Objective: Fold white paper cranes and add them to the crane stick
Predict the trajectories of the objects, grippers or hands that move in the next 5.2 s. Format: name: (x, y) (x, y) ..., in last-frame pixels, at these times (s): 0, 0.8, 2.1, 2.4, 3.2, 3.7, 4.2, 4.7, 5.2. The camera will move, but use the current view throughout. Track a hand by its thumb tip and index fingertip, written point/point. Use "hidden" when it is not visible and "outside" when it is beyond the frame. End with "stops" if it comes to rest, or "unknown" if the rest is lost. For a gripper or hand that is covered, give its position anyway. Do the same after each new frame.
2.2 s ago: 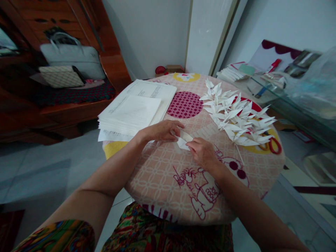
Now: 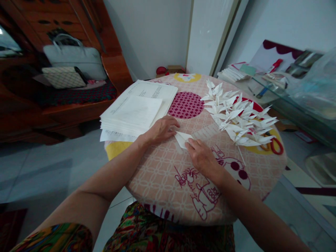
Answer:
left hand: (175, 132)/(179, 129) (184, 151)/(188, 140) (173, 132)/(176, 131) (171, 131)/(176, 130) (175, 129)/(176, 128) (173, 128)/(176, 128) (178, 143)/(189, 138) (183, 144)/(190, 138) (183, 144)/(191, 139)
right hand: (191, 150)/(185, 145) (189, 149)/(186, 151) (187, 150)/(183, 147) (187, 149)/(183, 146) (187, 149)/(183, 147) (187, 150)/(182, 146) (194, 149)/(189, 153) (203, 147)/(197, 148) (202, 148)/(200, 152)

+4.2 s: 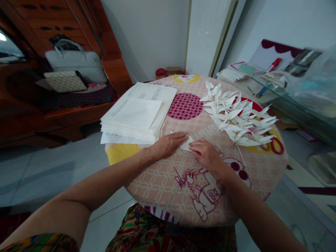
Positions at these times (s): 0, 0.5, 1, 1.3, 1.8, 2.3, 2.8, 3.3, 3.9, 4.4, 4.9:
left hand: (178, 144)/(189, 139) (183, 145)/(190, 139) (183, 145)/(191, 140) (183, 145)/(191, 140) (181, 144)/(188, 138) (180, 144)/(188, 139) (182, 141)/(184, 141) stops
right hand: (193, 150)/(189, 154) (203, 148)/(197, 149) (202, 149)/(200, 153) (199, 151)/(201, 155) (198, 151)/(198, 153) (198, 151)/(198, 152) (198, 151)/(198, 153) (199, 151)/(198, 153) (197, 150)/(194, 150) (194, 150)/(194, 150) (199, 143)/(193, 138)

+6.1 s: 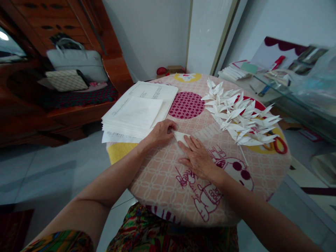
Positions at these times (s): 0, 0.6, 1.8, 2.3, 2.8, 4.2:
left hand: (170, 133)/(175, 130) (172, 132)/(175, 129) (180, 153)/(187, 138) (178, 148)/(182, 139) (178, 133)/(184, 129) (181, 138)/(185, 133)
right hand: (179, 160)/(179, 143) (178, 161)/(178, 144) (178, 159)/(180, 141) (179, 159)/(179, 142) (179, 160)/(180, 142) (193, 137)/(192, 139)

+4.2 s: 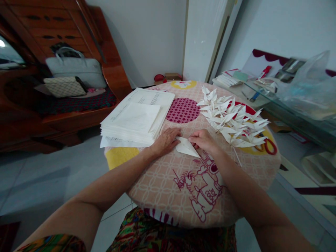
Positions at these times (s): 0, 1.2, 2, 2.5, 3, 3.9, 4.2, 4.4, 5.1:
left hand: (178, 141)/(182, 137) (175, 138)/(181, 136) (183, 141)/(182, 142) (177, 139)/(177, 140) (179, 132)/(180, 134) (190, 143)/(186, 144) (190, 137)/(184, 139) (190, 134)/(184, 137) (194, 137)/(187, 140)
right hand: (189, 140)/(189, 142) (188, 140)/(190, 142) (189, 142)/(190, 145) (192, 143)/(193, 144) (194, 142)/(196, 143) (189, 141)/(192, 144) (187, 145)/(191, 149) (186, 146)/(190, 150) (191, 132)/(191, 134)

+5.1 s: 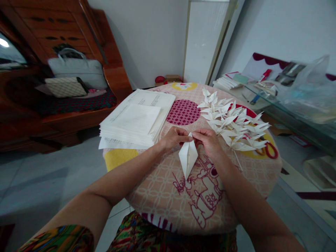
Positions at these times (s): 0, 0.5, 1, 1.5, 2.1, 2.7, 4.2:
white diamond-shaped folded paper: (188, 154) (188, 155) (188, 154) (188, 155) (184, 151) (184, 147) (188, 144)
left hand: (194, 140)/(188, 143) (194, 139)/(188, 143) (194, 138)/(187, 141) (195, 139)/(188, 142) (186, 137)/(180, 140) (182, 134)/(178, 137) (179, 138)/(180, 132)
right hand: (191, 134)/(192, 137) (191, 134)/(192, 137) (192, 131)/(192, 137) (190, 133)/(192, 136) (185, 156)/(188, 156) (182, 156)/(187, 153) (193, 145)/(192, 146)

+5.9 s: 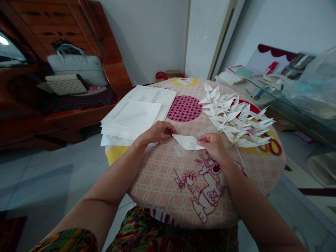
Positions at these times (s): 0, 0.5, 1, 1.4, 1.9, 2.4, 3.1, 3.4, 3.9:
left hand: (170, 137)/(176, 136) (173, 136)/(175, 135) (171, 131)/(171, 131) (175, 133)/(173, 130) (173, 132)/(173, 129) (174, 132)/(173, 129) (175, 133)/(173, 128) (171, 134)/(174, 130) (184, 140)/(188, 140)

